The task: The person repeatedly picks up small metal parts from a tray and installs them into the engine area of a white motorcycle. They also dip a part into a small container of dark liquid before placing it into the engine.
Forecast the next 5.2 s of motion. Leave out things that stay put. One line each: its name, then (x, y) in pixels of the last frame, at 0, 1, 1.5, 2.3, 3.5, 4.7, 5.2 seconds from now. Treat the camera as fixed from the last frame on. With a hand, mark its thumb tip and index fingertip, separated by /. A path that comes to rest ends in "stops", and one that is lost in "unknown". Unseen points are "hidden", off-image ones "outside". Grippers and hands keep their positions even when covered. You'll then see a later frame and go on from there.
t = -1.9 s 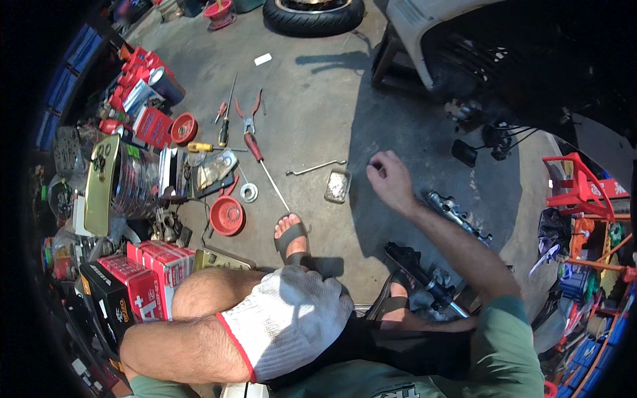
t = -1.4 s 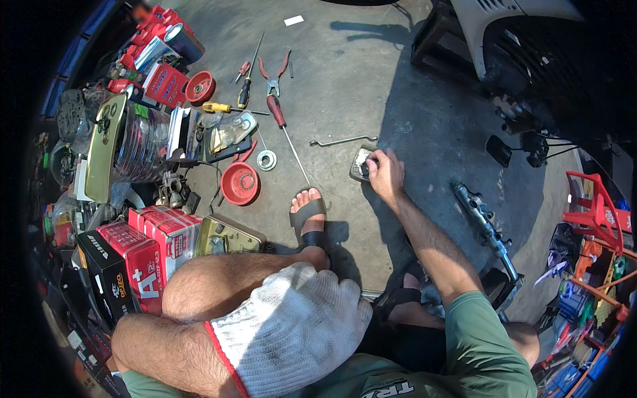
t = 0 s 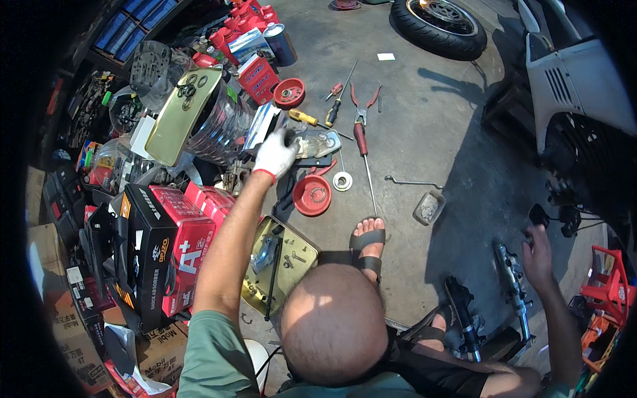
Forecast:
clear plastic bag of yellowish parts: (310, 146) (316, 142) (308, 145) (297, 152) (424, 208) stops
left hand: (299, 142)/(289, 130) (325, 144)/(307, 139) (307, 144)/(301, 139) (284, 141)/(280, 136) (424, 192)/(422, 184) (434, 213)/(435, 194) (430, 207)/(429, 197)
right hand: (526, 245)/(526, 230) (502, 286)/(501, 278) (504, 284)/(504, 276) (508, 285)/(508, 276) stops

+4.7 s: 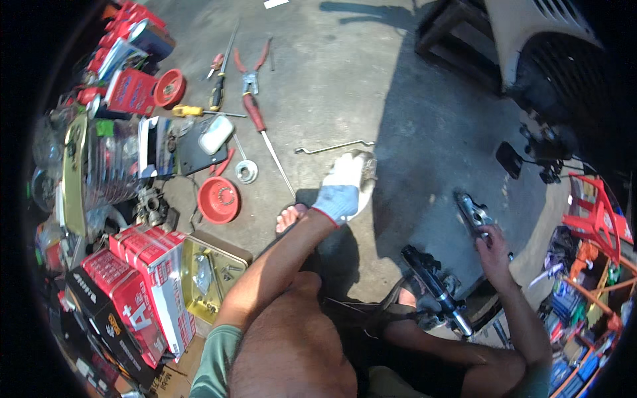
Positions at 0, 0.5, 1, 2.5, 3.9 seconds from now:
small clear plastic parts bag: (182, 128) (182, 128) (182, 128) (190, 126) (360, 162)
left hand: (369, 181)/(366, 157) (365, 171)/(361, 158) (360, 175)/(359, 168) (204, 127)/(198, 123) (370, 198)/(370, 181)

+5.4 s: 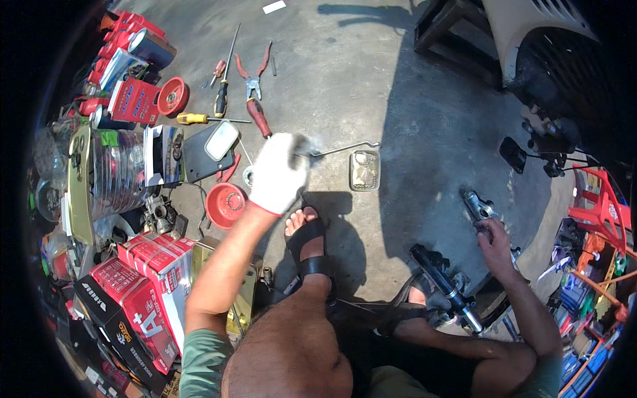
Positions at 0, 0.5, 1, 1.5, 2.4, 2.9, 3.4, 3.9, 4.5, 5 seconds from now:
tin lid with blue label: (221, 140) (221, 140) (221, 140) (221, 140) (232, 132) (256, 139) (367, 165) (365, 170) hidden hidden
small clear plastic parts bag: (310, 148) (367, 160) (364, 162) (364, 162) (366, 169) (366, 169) hidden hidden hidden hidden
left hand: (297, 154)/(298, 142) (364, 177)/(364, 170) (366, 189)/(369, 167) (368, 193)/(375, 166) (243, 142)/(217, 122) (254, 132)/(245, 123) (362, 152)/(355, 136) (362, 160)/(359, 142) (388, 169)/(381, 139) (387, 167)/(382, 139)

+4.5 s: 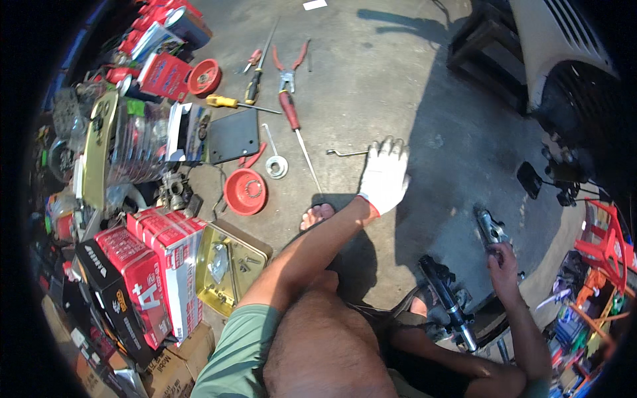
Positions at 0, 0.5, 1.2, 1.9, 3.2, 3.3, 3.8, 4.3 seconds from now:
left hand: (408, 177)/(405, 147) (408, 175)/(406, 146) (411, 181)/(407, 151) (352, 122)/(346, 95) (354, 360)/(409, 320) outside/(429, 384) outside/(414, 389) outside/(419, 392)
right hand: (491, 259)/(491, 250) (498, 255)/(497, 246) (500, 253)/(499, 242) (496, 249)/(494, 239) (504, 259)/(506, 240) (503, 258)/(505, 239) unknown

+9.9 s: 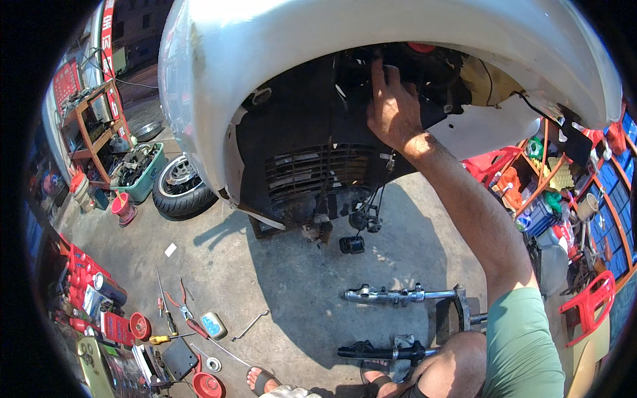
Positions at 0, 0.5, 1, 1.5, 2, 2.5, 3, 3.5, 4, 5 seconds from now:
left hand: outside outside outside/(330, 388) (280, 341)/(287, 324) (263, 345)/(263, 335) (257, 344)/(259, 335) (259, 345)/(261, 337) (259, 349)/(260, 338) (299, 358)/(291, 344) outside/(350, 379)
right hand: (376, 105)/(378, 60) (383, 173)/(379, 132) (506, 288)/(513, 263) (507, 382)/(506, 375) outside/(489, 391) outside/(487, 391) outside/(486, 391) (493, 389)/(493, 383) (504, 333)/(500, 323) (392, 117)/(405, 71)

